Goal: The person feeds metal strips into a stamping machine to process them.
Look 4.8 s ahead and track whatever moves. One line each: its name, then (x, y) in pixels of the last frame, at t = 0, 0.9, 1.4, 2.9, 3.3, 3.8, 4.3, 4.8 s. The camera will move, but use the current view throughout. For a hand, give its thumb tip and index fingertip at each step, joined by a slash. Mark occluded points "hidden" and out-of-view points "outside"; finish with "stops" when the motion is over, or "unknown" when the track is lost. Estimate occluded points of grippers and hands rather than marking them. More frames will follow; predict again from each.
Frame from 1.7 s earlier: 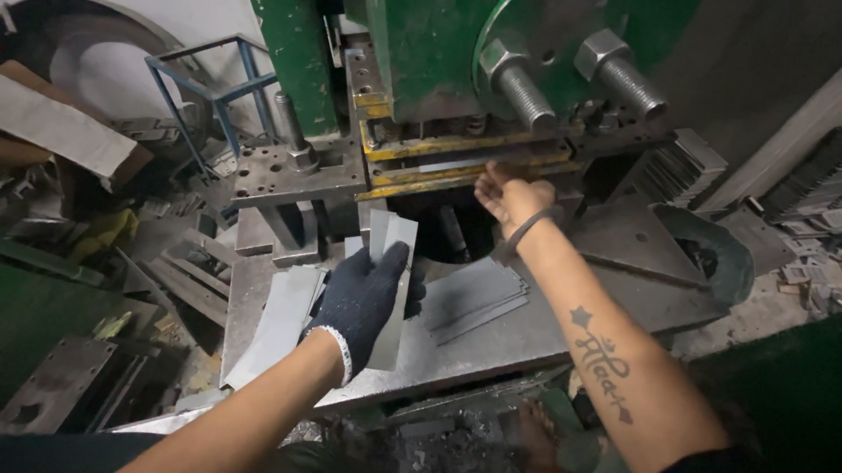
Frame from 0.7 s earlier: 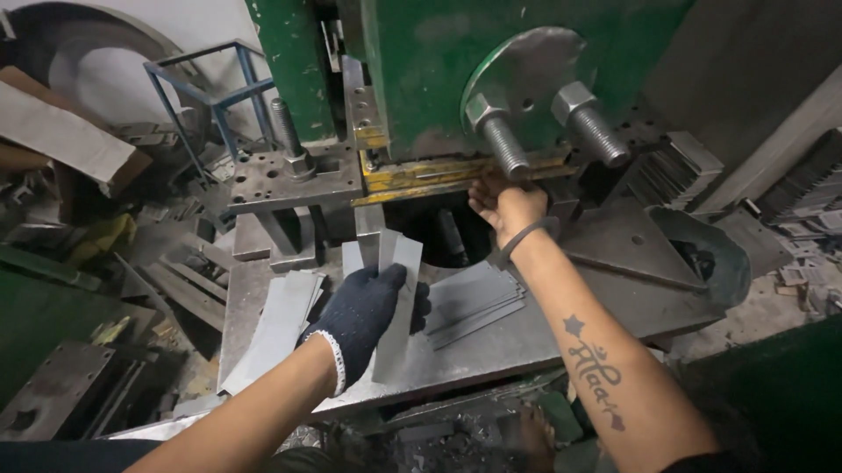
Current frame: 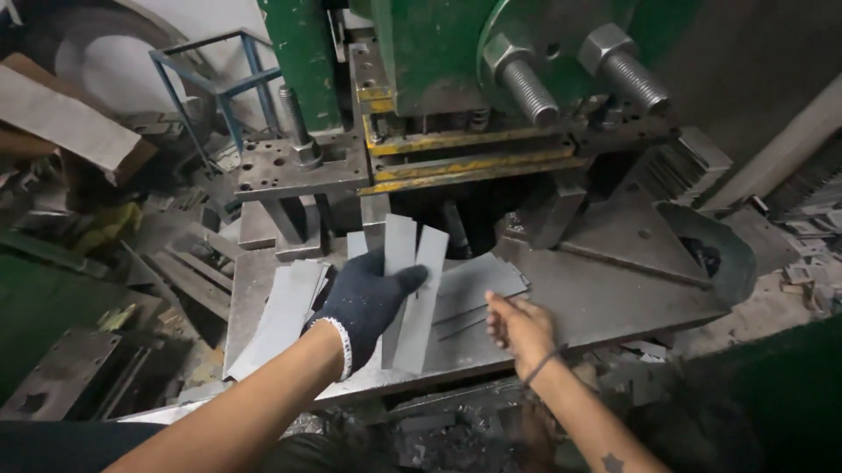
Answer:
small bunch of grey metal strips: (413, 292) (393, 283) (392, 284) (405, 274) (385, 264) (382, 262) (388, 261) (389, 265)
grey metal strip: hidden (459, 160) (464, 162) (469, 280) hidden hidden hidden hidden
grey metal strip: hidden hidden hidden hidden (449, 244) (455, 162) (465, 160) (466, 174)
left hand: (424, 269)/(418, 264) (416, 261)/(423, 262) (415, 263)/(422, 265) (419, 262)/(413, 254) (397, 242)/(403, 256) (393, 234)/(408, 240) (397, 235)/(411, 245) (400, 238)/(413, 254)
right hand: (491, 297)/(491, 308) (484, 170)/(480, 167) (486, 163)/(489, 168) (479, 299)/(477, 308) (469, 244)/(469, 244) (480, 164)/(483, 166) (489, 162)/(494, 163) (491, 166)/(494, 166)

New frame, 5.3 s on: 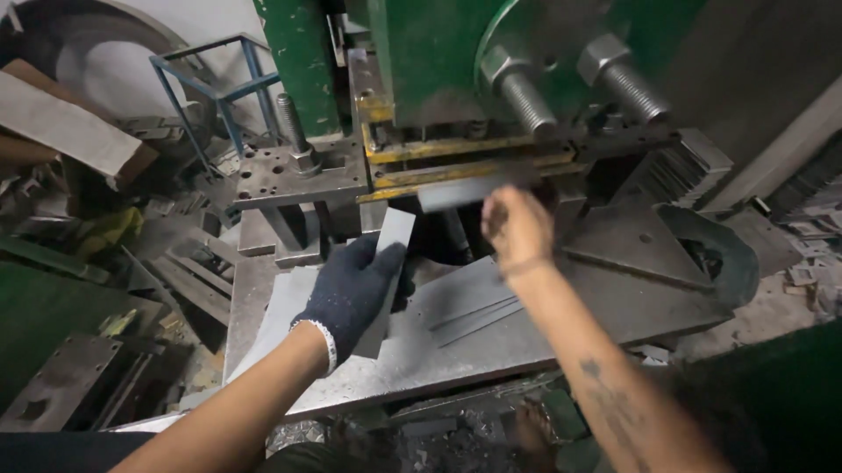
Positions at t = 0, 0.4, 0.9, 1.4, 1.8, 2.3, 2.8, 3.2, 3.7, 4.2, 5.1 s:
stack of stamped metal strips: (471, 302) (471, 302) (471, 302) (471, 302) (471, 302) (471, 302) (471, 302) (471, 302) (498, 318) (548, 364) outside
grey metal strip: (474, 192) (463, 284) hidden hidden hidden hidden hidden hidden hidden hidden hidden
grey metal strip: hidden (394, 285) (468, 211) (465, 164) (472, 164) (469, 166) (478, 188) (471, 287) hidden hidden hidden
left hand: (403, 248)/(411, 263) (407, 251)/(410, 266) (402, 246)/(401, 256) (420, 378)/(416, 351) (412, 381)/(407, 352) (407, 383)/(401, 357) (403, 385)/(396, 361) (401, 385)/(392, 362) (417, 375)/(423, 338) (477, 365)/(470, 307) outside
right hand: (504, 199)/(500, 199) (480, 302)/(483, 310) (479, 220)/(484, 219) (485, 173)/(482, 173) (490, 166)/(491, 171) (488, 166)/(490, 170) (499, 195)/(494, 197) (487, 299)/(494, 308) (447, 368)/(449, 288) (485, 374)/(475, 309) outside

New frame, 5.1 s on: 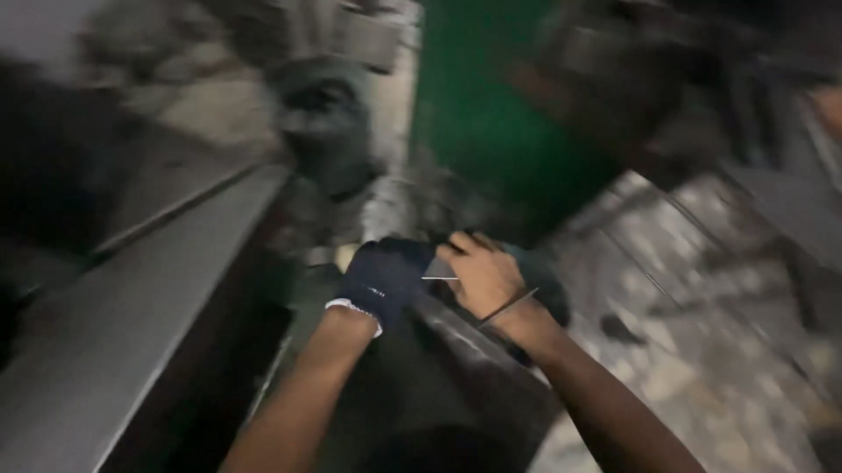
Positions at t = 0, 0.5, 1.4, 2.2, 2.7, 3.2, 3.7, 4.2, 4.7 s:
stack of stamped metal strips: (438, 265) (507, 330) hidden hidden hidden hidden hidden hidden hidden
left hand: (419, 275)/(424, 257) (467, 338)/(478, 298) outside outside outside outside outside outside outside
right hand: (455, 280)/(443, 253) (521, 351)/(521, 315) (361, 405)/(360, 397) (355, 385)/(357, 379) (44, 443)/(52, 456) (13, 346)/(22, 335) outside outside outside

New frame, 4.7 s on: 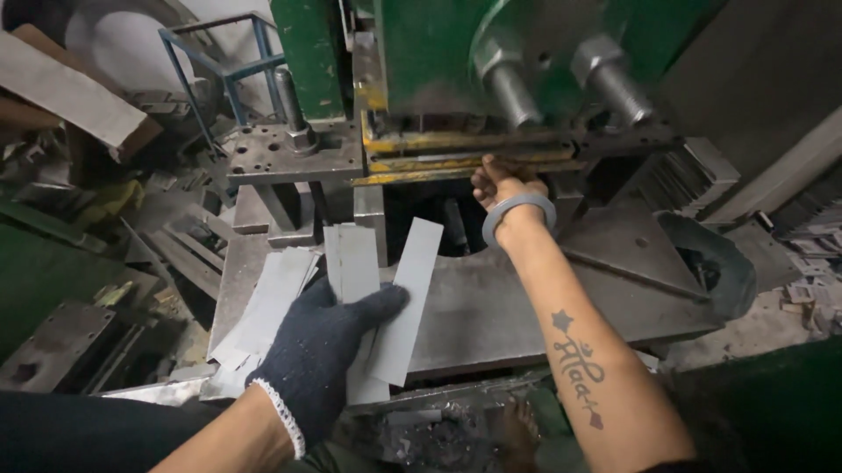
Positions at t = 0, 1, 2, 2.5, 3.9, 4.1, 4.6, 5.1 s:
large bunch of grey metal strips: (358, 302) (355, 301) (364, 305) (371, 299) (361, 282) (365, 287) (356, 290) (356, 287)
grey metal strip: (467, 159) (462, 292) (462, 292) (462, 292) hidden hidden hidden hidden
grey metal strip: (407, 301) (392, 307) (458, 155) (463, 154) hidden (417, 325) stops
grey metal strip: hidden hidden hidden hidden hidden hidden (404, 263) (451, 159)
left hand: (398, 283)/(395, 288) (397, 283)/(392, 283) (388, 280)/(396, 292) (371, 271)/(391, 282) (381, 264)/(370, 263) (385, 276)/(379, 266) stops
right hand: (487, 154)/(491, 162) (475, 284)/(472, 297) (491, 159)/(490, 160) (491, 155)/(494, 161) (464, 263)/(453, 281) (432, 263)/(420, 263) (446, 248)/(447, 245) (478, 158)/(477, 164)

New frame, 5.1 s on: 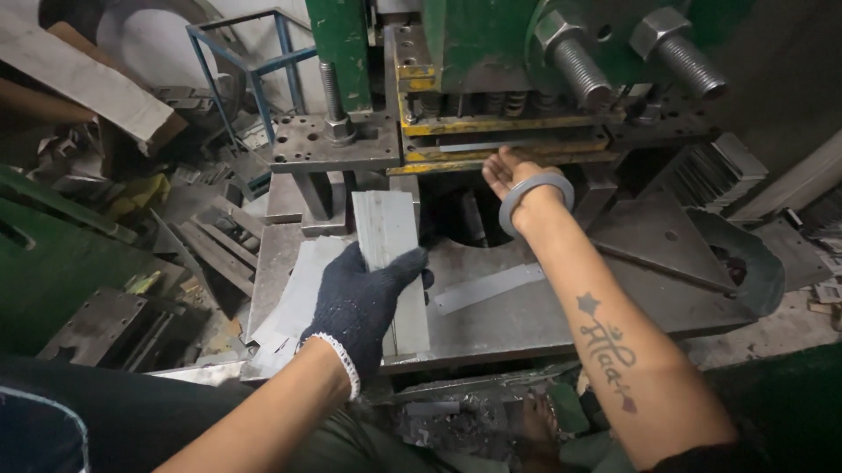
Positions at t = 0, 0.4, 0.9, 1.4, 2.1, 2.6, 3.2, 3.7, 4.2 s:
large bunch of grey metal strips: (392, 269) (398, 274) (405, 276) (401, 270) (405, 277) (401, 274) (408, 277) (405, 281) (403, 288)
grey metal strip: (487, 146) (495, 146) (495, 146) (493, 194) (490, 287) stops
grey metal strip: hidden hidden hidden hidden (442, 274) (514, 162) (496, 146) (497, 151) hidden
left hand: (421, 257)/(413, 250) (426, 255)/(419, 251) (411, 264)/(422, 259) (415, 266)/(411, 256) (439, 271)/(427, 254) (429, 265)/(419, 257) (437, 268)/(429, 267) (430, 268)/(427, 265) (431, 284)/(420, 275)
right hand: (504, 149)/(502, 155) (515, 150)/(517, 154) (513, 149)/(516, 155) (531, 151)/(524, 147) (497, 262)/(485, 277) (528, 175)/(532, 174) (515, 151)/(516, 155) (514, 153)/(516, 161) (545, 134)/(525, 121)

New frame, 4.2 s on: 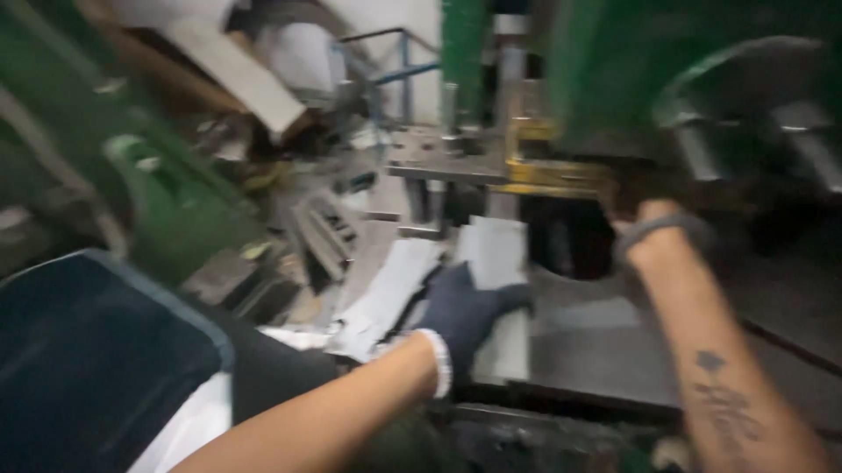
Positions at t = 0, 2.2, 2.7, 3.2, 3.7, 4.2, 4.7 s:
large bunch of grey metal strips: (497, 292) (473, 245) (489, 257) (500, 291) (502, 303) (504, 297) (509, 297)
left hand: (527, 292)/(516, 283) outside outside (518, 297)/(508, 284) (525, 291)/(520, 284) (528, 285)/(522, 279) (531, 288)/(523, 283)

